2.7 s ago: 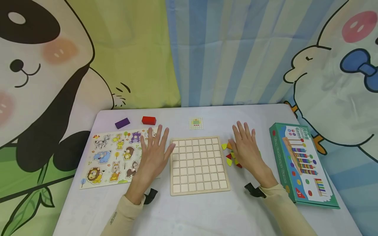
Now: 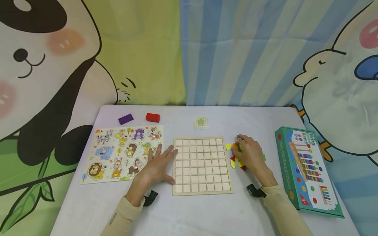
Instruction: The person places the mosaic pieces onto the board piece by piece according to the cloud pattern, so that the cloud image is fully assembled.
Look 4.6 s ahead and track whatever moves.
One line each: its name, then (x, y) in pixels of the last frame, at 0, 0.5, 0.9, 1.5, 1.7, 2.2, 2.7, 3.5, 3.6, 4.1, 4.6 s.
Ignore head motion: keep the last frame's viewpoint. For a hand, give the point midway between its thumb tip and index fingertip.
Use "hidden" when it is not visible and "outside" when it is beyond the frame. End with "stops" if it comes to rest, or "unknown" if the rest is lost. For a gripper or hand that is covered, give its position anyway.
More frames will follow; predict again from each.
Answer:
orange square tile: (236, 146) (225, 144) (212, 144) (201, 149) stops
right hand: (234, 147) (223, 145) (209, 145) (198, 150) (198, 151) (197, 150) (205, 150) (227, 149) (229, 148) (237, 147) (240, 148)

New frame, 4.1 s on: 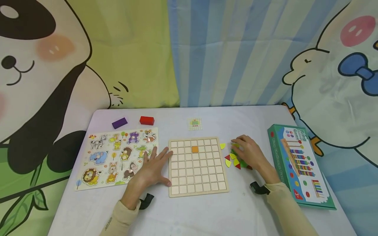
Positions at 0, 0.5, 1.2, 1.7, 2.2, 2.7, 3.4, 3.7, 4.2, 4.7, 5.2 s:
yellow quarter-circle tile: hidden (235, 145) (235, 144) (236, 145) (230, 143) (212, 143) (202, 149) stops
right hand: (231, 146) (234, 147) (234, 146) (234, 147) (229, 146) (210, 146) (200, 150) (200, 150) (200, 151) (210, 148) (230, 147)

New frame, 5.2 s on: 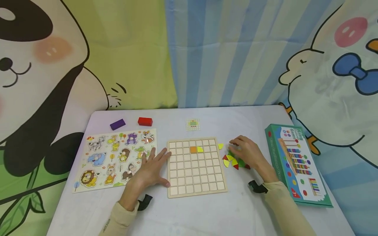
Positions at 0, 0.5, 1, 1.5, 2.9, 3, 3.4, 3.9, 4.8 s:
yellow quarter-circle tile: hidden hidden (239, 152) (237, 151) (236, 146) (235, 146) (230, 144) (219, 148) (207, 155)
right hand: (228, 147) (236, 151) (238, 154) (236, 152) (235, 148) (234, 146) (231, 144) (219, 147) (207, 155)

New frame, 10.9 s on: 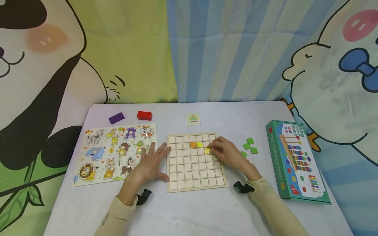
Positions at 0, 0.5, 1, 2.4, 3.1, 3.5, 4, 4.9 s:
right hand: (209, 151) (224, 148) (228, 150) (206, 152) stops

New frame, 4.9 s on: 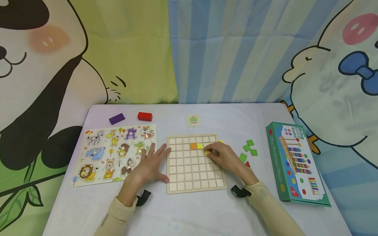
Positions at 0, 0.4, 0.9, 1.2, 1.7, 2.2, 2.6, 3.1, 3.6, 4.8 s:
yellow quarter-circle tile: (230, 155) (230, 155) (230, 155) (230, 155) (230, 155) (230, 155) (229, 154) (229, 154) (224, 151) (209, 159)
right hand: (205, 153) (206, 154) (209, 152) (229, 146) (238, 150) (231, 154) (228, 157) (227, 156) (223, 152) (208, 160)

